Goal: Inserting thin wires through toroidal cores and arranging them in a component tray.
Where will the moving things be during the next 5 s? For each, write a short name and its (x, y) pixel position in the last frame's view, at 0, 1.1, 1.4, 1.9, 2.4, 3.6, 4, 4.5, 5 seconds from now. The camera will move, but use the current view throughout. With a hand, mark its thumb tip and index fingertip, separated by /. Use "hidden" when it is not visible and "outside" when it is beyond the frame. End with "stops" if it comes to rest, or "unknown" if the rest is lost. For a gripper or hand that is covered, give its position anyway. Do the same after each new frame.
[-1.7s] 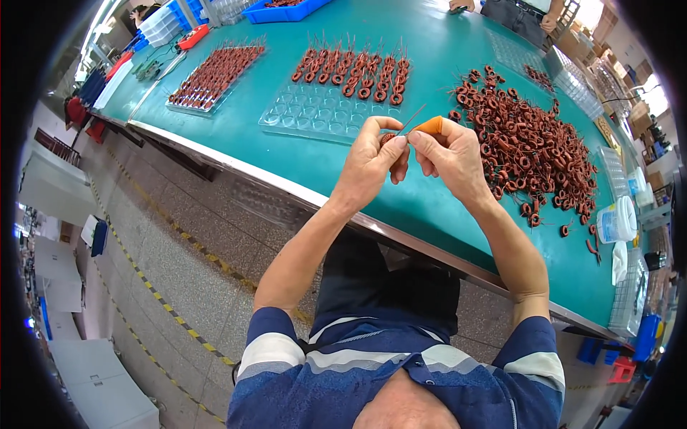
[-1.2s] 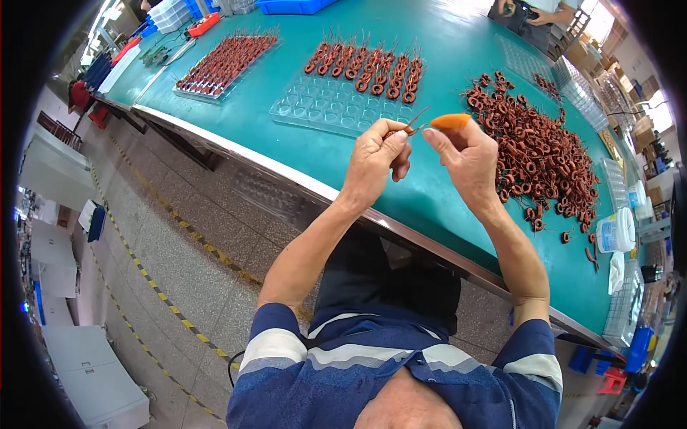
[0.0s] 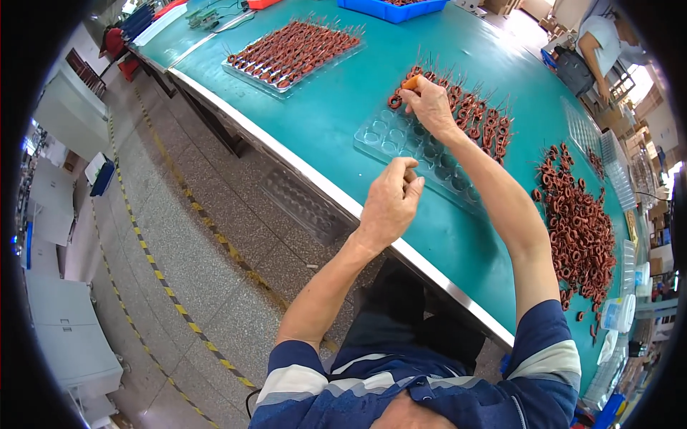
copper-wound toroidal coil: hidden (528, 224) (514, 255) (539, 258) (534, 258) (526, 260) (521, 249) (533, 253) (531, 258)
left hand: (422, 180)/(414, 165) (506, 214)/(501, 203) (509, 222)/(512, 230) (524, 234)/(525, 235) (528, 234)/(527, 243) (523, 250)/(522, 247) (519, 238)/(515, 234) (522, 257)/(523, 237) (527, 248)/(527, 237)
right hand: (403, 91)/(406, 90) (515, 226)/(523, 212) (504, 256)/(519, 241) (536, 242)/(535, 239) (543, 242)/(530, 237) (539, 246)/(527, 246) (540, 240)/(525, 244) (536, 248)/(530, 253) (542, 244)/(528, 234)

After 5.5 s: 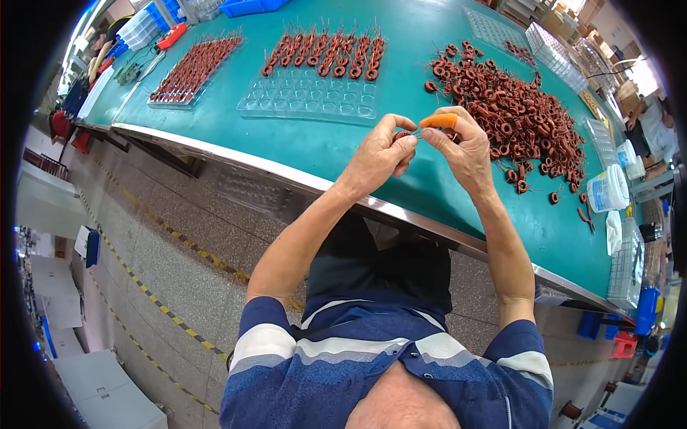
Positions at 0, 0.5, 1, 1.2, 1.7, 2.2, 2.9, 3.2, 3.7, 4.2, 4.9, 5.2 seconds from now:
copper-wound toroidal coil: (401, 137) (406, 140) (399, 138) (403, 143) (371, 148) (286, 58) (278, 70) stops
copper-wound toroidal coil: hidden hidden hidden hidden hidden hidden (452, 119) (433, 115) (418, 134) (405, 140) (380, 129) (379, 123)
left hand: (413, 136)/(413, 133) (411, 134)/(417, 144) (400, 131)/(411, 141) (405, 136)/(418, 147) (388, 151)/(384, 143) (348, 144)/(339, 126) (347, 140)/(348, 133) (388, 136)/(393, 133) (418, 129)/(430, 135) (412, 126)/(421, 135) (388, 124)/(397, 127) (388, 124)/(391, 116)
right hand: (425, 131)/(430, 121) (437, 121)/(426, 124) (419, 143)/(425, 121) (421, 144)/(429, 129) (402, 138)/(406, 116) (301, 48)/(301, 48) (455, 141)/(450, 128) (443, 113)/(440, 110) (440, 118)/(426, 117) (421, 136)/(430, 136) (410, 116)/(411, 115) (404, 123)/(395, 128)

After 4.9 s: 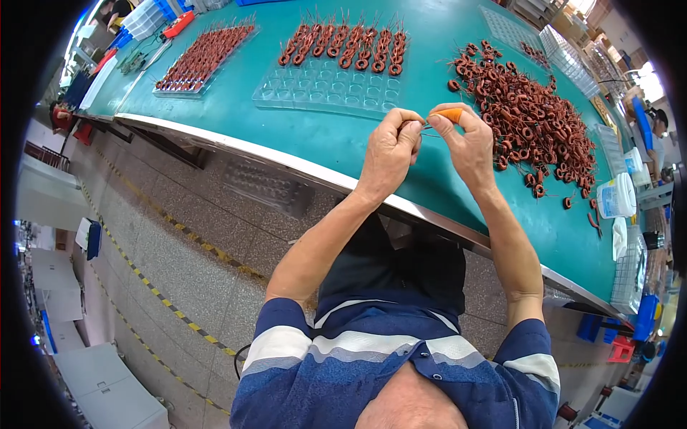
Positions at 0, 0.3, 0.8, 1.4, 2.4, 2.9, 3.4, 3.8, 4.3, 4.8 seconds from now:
copper-wound toroidal coil: (407, 128) (406, 121) (401, 131) (409, 142) (412, 132) (404, 146) (401, 146) (397, 146) (412, 146) (413, 147)
left hand: (417, 123)/(424, 126) (417, 123)/(419, 115) (411, 129)/(415, 132) (412, 132)/(420, 137) (417, 131)/(420, 126) (418, 142)/(415, 146) (407, 137)/(407, 138) (394, 134)/(399, 144) (408, 136)/(411, 145) (411, 134)/(413, 139)
right hand: (438, 116)/(438, 115) (432, 123)/(421, 127) (429, 124)/(430, 125) (432, 127)/(431, 127) (435, 121)/(434, 134) (442, 119)/(425, 128) (429, 130)/(423, 135) (446, 135)/(429, 128) (444, 127)/(424, 130) (436, 136)/(428, 137)

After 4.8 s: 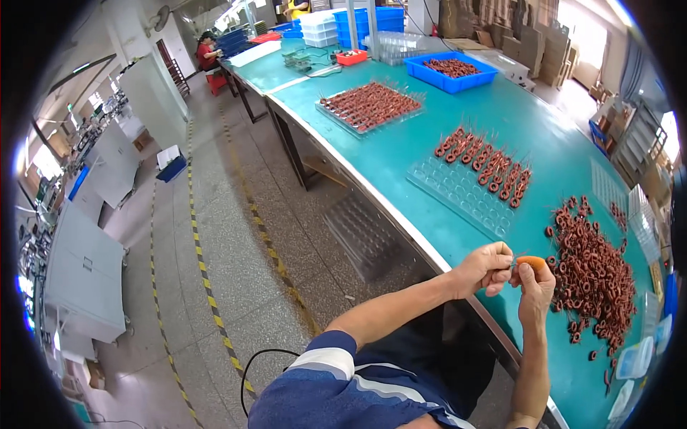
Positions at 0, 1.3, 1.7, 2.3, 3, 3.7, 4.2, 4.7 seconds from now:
copper-wound toroidal coil: (508, 264) (485, 250) (476, 240) (474, 169) (463, 163) stops
copper-wound toroidal coil: hidden hidden hidden hidden hidden (547, 219) (529, 244) (520, 272)
left hand: (512, 254)/(510, 259) (493, 249)/(496, 246) (478, 233)/(482, 235) (462, 210)/(456, 197) (465, 217)/(460, 203) (460, 217)/(462, 210) (532, 248)/(534, 248) (522, 269)/(531, 274)
right hand: (526, 262)/(520, 262) (515, 250)/(516, 243) (489, 236)/(497, 222) (482, 162)/(480, 158) (513, 159)/(516, 144) (556, 228)/(557, 219) (526, 260)/(540, 240) (532, 265)/(532, 261)

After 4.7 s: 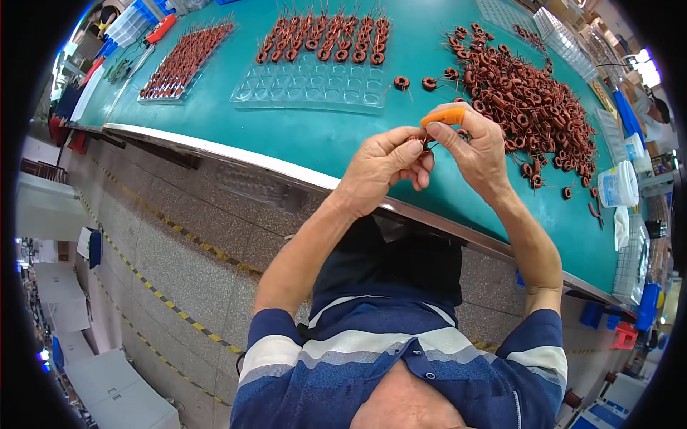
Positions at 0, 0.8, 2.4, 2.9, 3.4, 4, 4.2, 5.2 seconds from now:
copper-wound toroidal coil: (418, 144) (400, 138) (405, 151) (402, 157) (402, 161) (413, 162) (418, 168) (425, 173)
left hand: (418, 141)/(437, 139) (417, 144)/(415, 130) (416, 160)/(418, 145) (417, 160)/(420, 156) (412, 162)/(416, 159) (420, 175)/(424, 160) (423, 179)/(425, 161) (431, 183)/(435, 168)
right hand: (431, 129)/(430, 122) (429, 141)/(438, 134) (449, 142)/(437, 157) (442, 148)/(432, 153) (457, 147)/(450, 142) (444, 163)/(435, 170) (446, 163)/(433, 167) (453, 163)/(445, 164)

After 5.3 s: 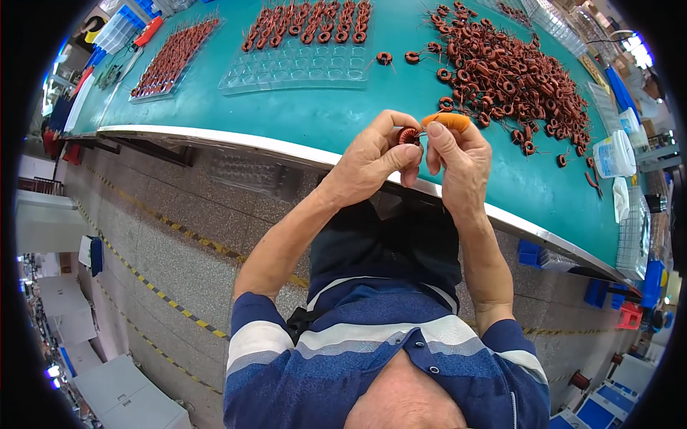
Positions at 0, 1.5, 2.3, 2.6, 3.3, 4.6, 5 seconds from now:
copper-wound toroidal coil: (408, 137) (409, 129) (393, 134) (393, 137) (392, 158) (342, 141) (322, 128)
left hand: (416, 145)/(420, 131) (417, 138)/(417, 122) (407, 134)/(416, 127) (407, 134)/(413, 133) (405, 168)/(410, 151) (349, 138)/(349, 118) (332, 121)/(336, 115)
right hand: (437, 123)/(433, 123) (440, 120)/(433, 134) (430, 130)/(438, 106) (413, 125)/(418, 108) (408, 150)/(419, 128) (364, 111)/(367, 100) (334, 114)/(336, 89)

